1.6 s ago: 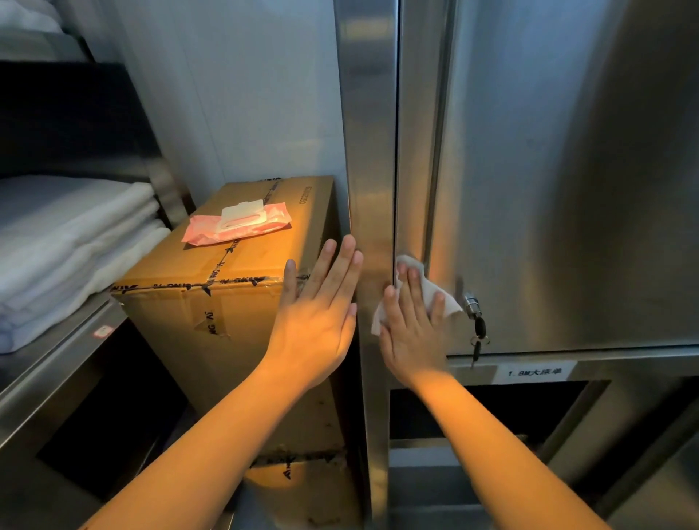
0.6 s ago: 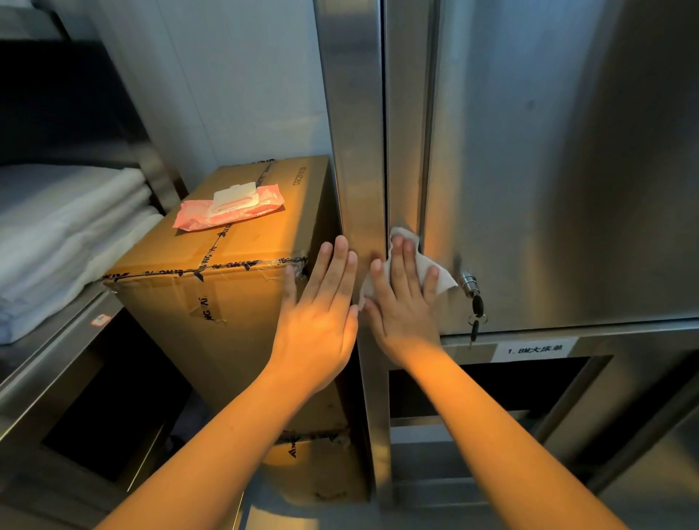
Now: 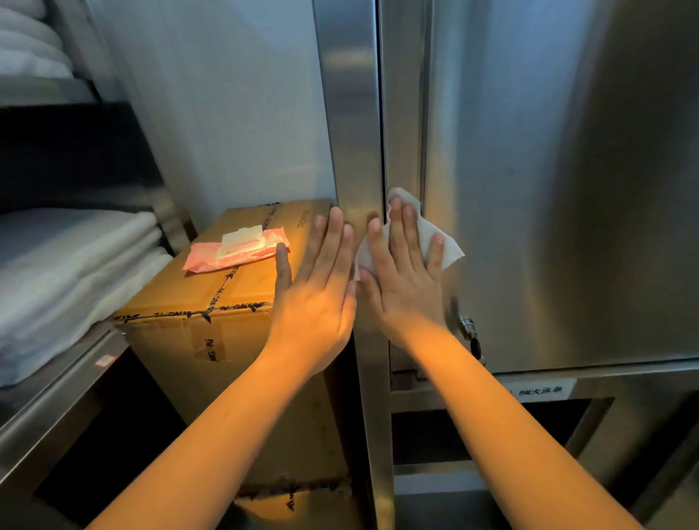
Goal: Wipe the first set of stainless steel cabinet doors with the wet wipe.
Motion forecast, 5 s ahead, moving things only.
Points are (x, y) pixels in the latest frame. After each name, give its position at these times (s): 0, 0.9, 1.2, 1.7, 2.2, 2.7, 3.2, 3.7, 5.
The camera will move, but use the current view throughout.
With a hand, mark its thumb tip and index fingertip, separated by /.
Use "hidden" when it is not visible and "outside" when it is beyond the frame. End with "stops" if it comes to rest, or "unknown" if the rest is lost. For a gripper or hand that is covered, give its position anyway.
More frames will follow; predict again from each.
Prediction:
white wet wipe: (410, 238) outside outside outside outside outside (414, 115) (413, 182) outside
left hand: (349, 275)/(341, 221) outside outside outside outside (335, 67)/outside (354, 187)/(335, 117) (362, 247)/(345, 189) (686, 426)/(661, 340)
right hand: (362, 259)/(381, 204) outside outside unknown

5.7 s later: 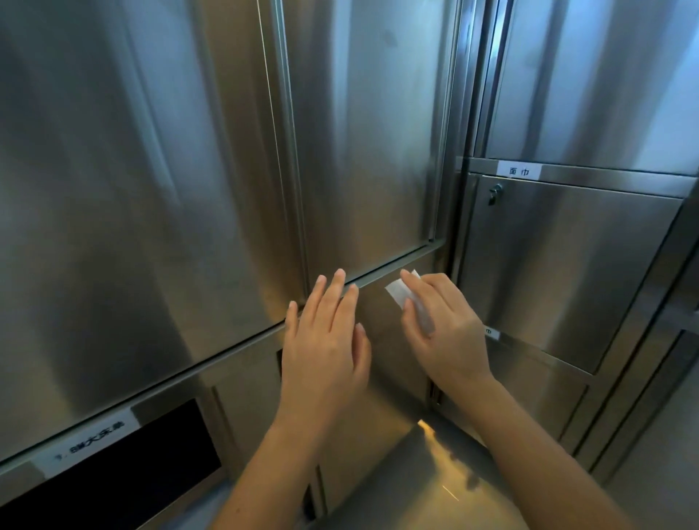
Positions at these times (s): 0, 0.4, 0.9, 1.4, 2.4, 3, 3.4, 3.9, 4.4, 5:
white wet wipe: (407, 295) (377, 249) (315, 152) (292, 5) outside outside outside outside outside outside
left hand: (356, 325)/(352, 294) (336, 274)/(334, 246) (287, 181)/(284, 155) (260, 63)/(250, 29) outside outside outside outside outside outside
right hand: (410, 294)/(403, 272) (377, 245)/(374, 230) (316, 151)/(312, 136) (296, 2)/outside outside outside outside outside outside outside

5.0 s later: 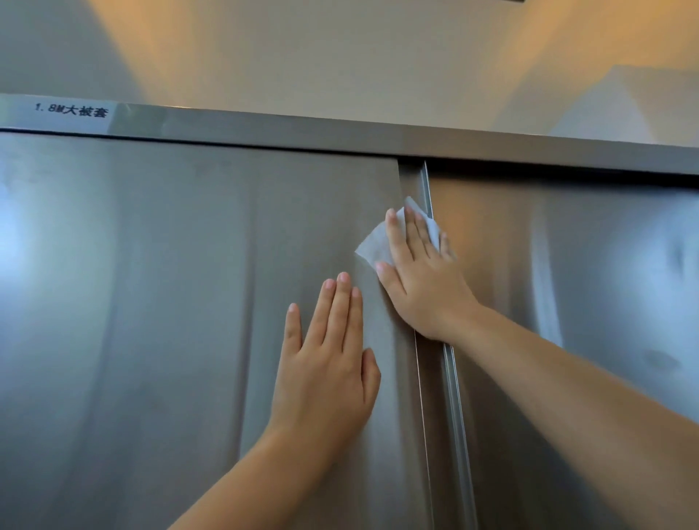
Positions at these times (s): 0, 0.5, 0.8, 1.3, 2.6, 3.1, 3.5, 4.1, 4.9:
white wet wipe: (401, 240) (409, 287) (426, 402) (428, 422) outside outside outside outside outside
left hand: (361, 344)/(346, 295) (363, 386)/(346, 329) (369, 428)/(349, 365) (367, 445)/(352, 376) outside outside outside outside outside
right hand: (380, 258)/(395, 208) (383, 307)/(399, 251) (389, 437)/(405, 364) (394, 459)/(410, 384) outside outside outside outside outside

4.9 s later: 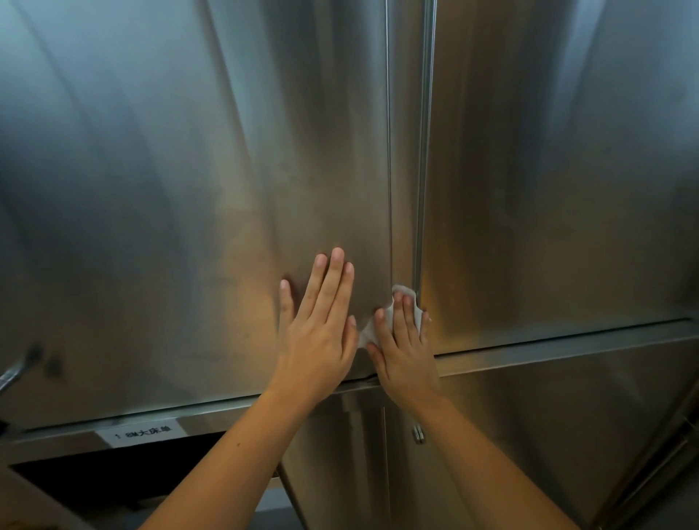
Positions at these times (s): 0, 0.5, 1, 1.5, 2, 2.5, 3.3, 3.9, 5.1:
white wet wipe: (396, 320) (396, 237) (391, 62) outside outside outside outside outside outside
left hand: (352, 312)/(342, 261) (343, 238)/(332, 181) (317, 99)/(298, 15) outside outside outside unknown
right hand: (370, 338)/(383, 296) (366, 261)/(383, 210) (354, 100)/(374, 19) outside outside outside outside outside outside

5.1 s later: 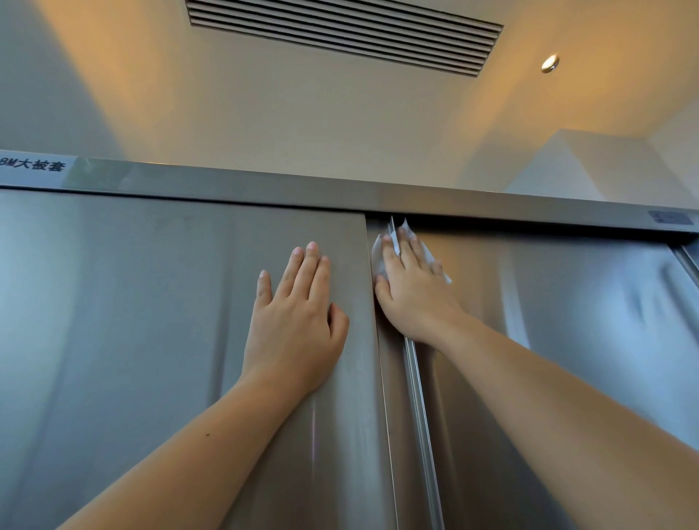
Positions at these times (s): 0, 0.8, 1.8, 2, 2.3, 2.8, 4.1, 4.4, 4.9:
white wet wipe: (404, 256) (410, 281) (420, 348) (426, 380) (434, 423) (449, 510) outside outside outside
left hand: (332, 299)/(321, 245) (332, 296)/(320, 244) (373, 444)/(352, 379) (374, 485)/(356, 409) outside/(355, 446) outside/(362, 512) outside outside outside
right hand: (380, 272)/(387, 233) (382, 300)/(391, 257) (389, 370)/(403, 316) (394, 406)/(408, 344) (401, 452)/(413, 384) outside/(425, 467) outside outside outside

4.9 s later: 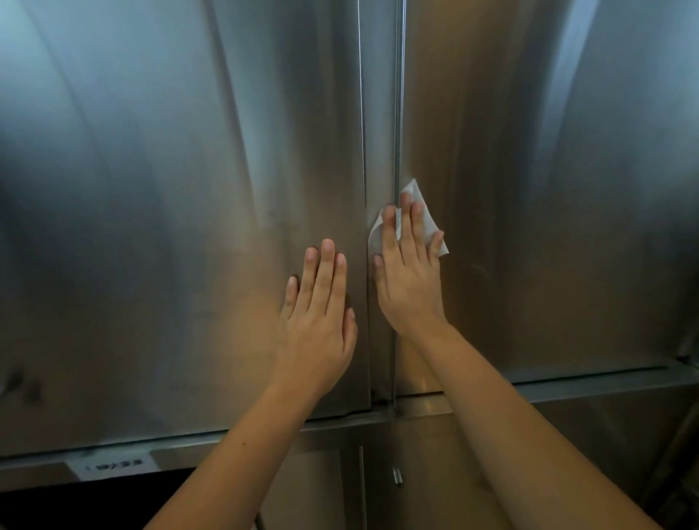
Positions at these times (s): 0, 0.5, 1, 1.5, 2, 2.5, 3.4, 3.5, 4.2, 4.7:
white wet wipe: (407, 227) (407, 292) (401, 364) (401, 374) (405, 301) (411, 139) outside outside outside outside
left hand: (347, 306)/(333, 253) (365, 350)/(354, 301) (358, 354)/(353, 300) (357, 353)/(354, 301) (347, 307)/(348, 253) (330, 169)/(333, 102) outside outside outside outside
right hand: (382, 247)/(395, 204) (377, 313)/(391, 273) (377, 391)/(388, 349) (377, 395)/(391, 352) (380, 323)/(385, 283) (377, 168)/(389, 115) outside outside outside outside

